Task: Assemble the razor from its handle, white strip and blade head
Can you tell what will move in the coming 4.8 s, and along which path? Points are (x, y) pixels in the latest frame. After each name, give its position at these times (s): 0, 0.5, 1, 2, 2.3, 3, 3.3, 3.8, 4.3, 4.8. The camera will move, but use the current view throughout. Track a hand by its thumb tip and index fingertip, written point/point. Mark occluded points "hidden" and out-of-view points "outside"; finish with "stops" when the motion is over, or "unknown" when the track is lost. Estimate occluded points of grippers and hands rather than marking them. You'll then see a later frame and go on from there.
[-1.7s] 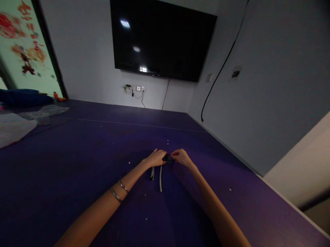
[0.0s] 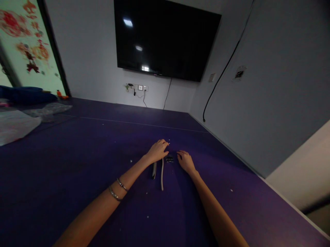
grey and black razor handle: (154, 171) (154, 174) (155, 161) (188, 163) (211, 171) (217, 178) (222, 185) stops
long white strip: (162, 174) (162, 174) (162, 174) (163, 177) (163, 173) (166, 166) (179, 163) (206, 155) (220, 171) (223, 175)
left hand: (168, 152)/(169, 147) (158, 169)/(154, 167) (157, 173)/(155, 172) (173, 173)/(166, 173) (167, 173)/(160, 172) (166, 167)/(163, 169) (177, 168)/(174, 167) (178, 163)/(174, 160) (171, 160)/(169, 153) (171, 160)/(170, 151)
right hand: (179, 155)/(176, 152) (179, 155)/(176, 152) (179, 155)/(176, 152) (185, 159)/(185, 157) (209, 167)/(207, 167) (199, 161)/(198, 159) (177, 158)/(178, 154) (206, 158)/(203, 157) (219, 169)/(218, 169) (214, 163)/(213, 162)

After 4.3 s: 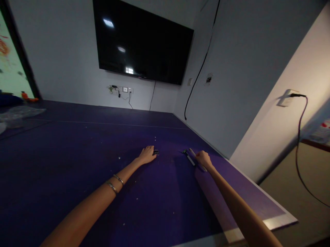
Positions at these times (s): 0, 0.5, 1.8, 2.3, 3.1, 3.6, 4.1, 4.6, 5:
dark pack of blade cartridges: (156, 152) (155, 151) (202, 158) hidden hidden (200, 159) stops
left hand: (156, 154)/(155, 149) (157, 154)/(156, 147) (150, 157)/(148, 152) (144, 158)/(143, 153) (120, 153)/(118, 150) (110, 158)/(109, 154) (109, 159)/(109, 155) stops
right hand: (196, 157)/(196, 157) (192, 152)/(192, 152) (205, 160)/(202, 156) unknown

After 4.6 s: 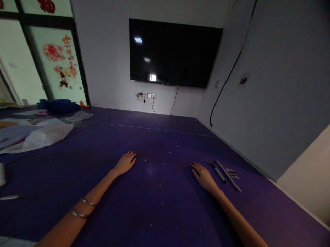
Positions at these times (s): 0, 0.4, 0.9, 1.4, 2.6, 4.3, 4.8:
grey and black razor handle: (218, 172) (218, 172) (219, 169) (219, 170) (180, 156) (158, 156) (158, 157)
left hand: (136, 159)/(136, 154) (135, 159)/(136, 154) (135, 159)/(135, 154) (135, 159)/(135, 154) (184, 155)/(182, 164) (158, 161)/(156, 163) (160, 159)/(156, 164)
right hand: (193, 170)/(191, 165) (196, 167)/(194, 162) (222, 173)/(220, 175) (224, 176)/(221, 178) (184, 165)/(181, 164) (230, 179)/(234, 182) (229, 179)/(232, 185)

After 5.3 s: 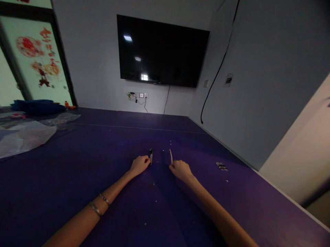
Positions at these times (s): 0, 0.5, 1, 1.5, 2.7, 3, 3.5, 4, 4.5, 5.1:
long white strip: (172, 161) (161, 158) stops
dark pack of blade cartridges: (222, 166) (222, 166) (222, 166) (222, 165) (191, 158) (173, 156) (168, 156) stops
left hand: (149, 159)/(149, 163) (149, 159)/(148, 163) (144, 157)/(144, 156) (144, 158)/(143, 156) (144, 160)/(144, 158) (144, 160)/(144, 159) (145, 161)/(144, 159) (144, 161)/(144, 159) (144, 161)/(144, 159) (129, 154)/(128, 150)
right hand: (172, 165)/(174, 168) (158, 162)/(162, 163) (195, 159)/(195, 158) (223, 167)/(225, 163) (191, 161)/(192, 156) (173, 158)/(175, 153) (167, 158)/(170, 152) (170, 160)/(170, 151) (170, 158)/(170, 150) (189, 161)/(188, 157)

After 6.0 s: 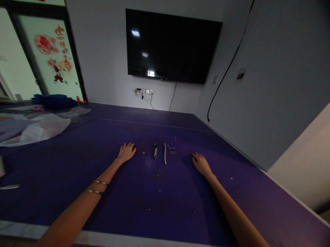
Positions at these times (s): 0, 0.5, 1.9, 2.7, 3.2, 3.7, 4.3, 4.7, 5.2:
grey and black razor handle: (155, 152) (155, 152) hidden (151, 149) (151, 149) (151, 150) (153, 146) (156, 141) (160, 139)
small black razor head: hidden hidden hidden hidden hidden (145, 140) (134, 134) stops
left hand: (136, 148)/(134, 145) (148, 145)/(146, 147) unknown

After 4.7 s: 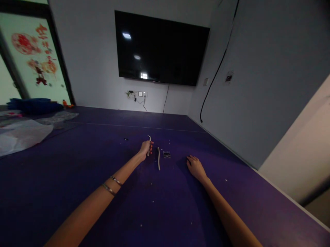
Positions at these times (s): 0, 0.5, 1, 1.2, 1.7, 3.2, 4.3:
grey and black razor handle: (149, 145) (153, 144) (155, 144) (155, 144) (156, 143) (159, 147) (159, 147)
long white strip: (159, 158) (159, 158) (159, 160) (159, 159) (171, 138) (169, 141) (170, 142)
left hand: (151, 142)/(153, 143) (155, 142)/(154, 140) (159, 142)/(157, 141) (160, 143)/(157, 142) (159, 145)/(156, 143) (162, 151)/(157, 147) (162, 151)/(158, 147)
right hand: (188, 161)/(187, 157) (189, 162)/(187, 158) (160, 158)/(163, 161) (157, 158)/(160, 160) (176, 141)/(173, 141) (177, 143)/(173, 141) (179, 144)/(174, 141)

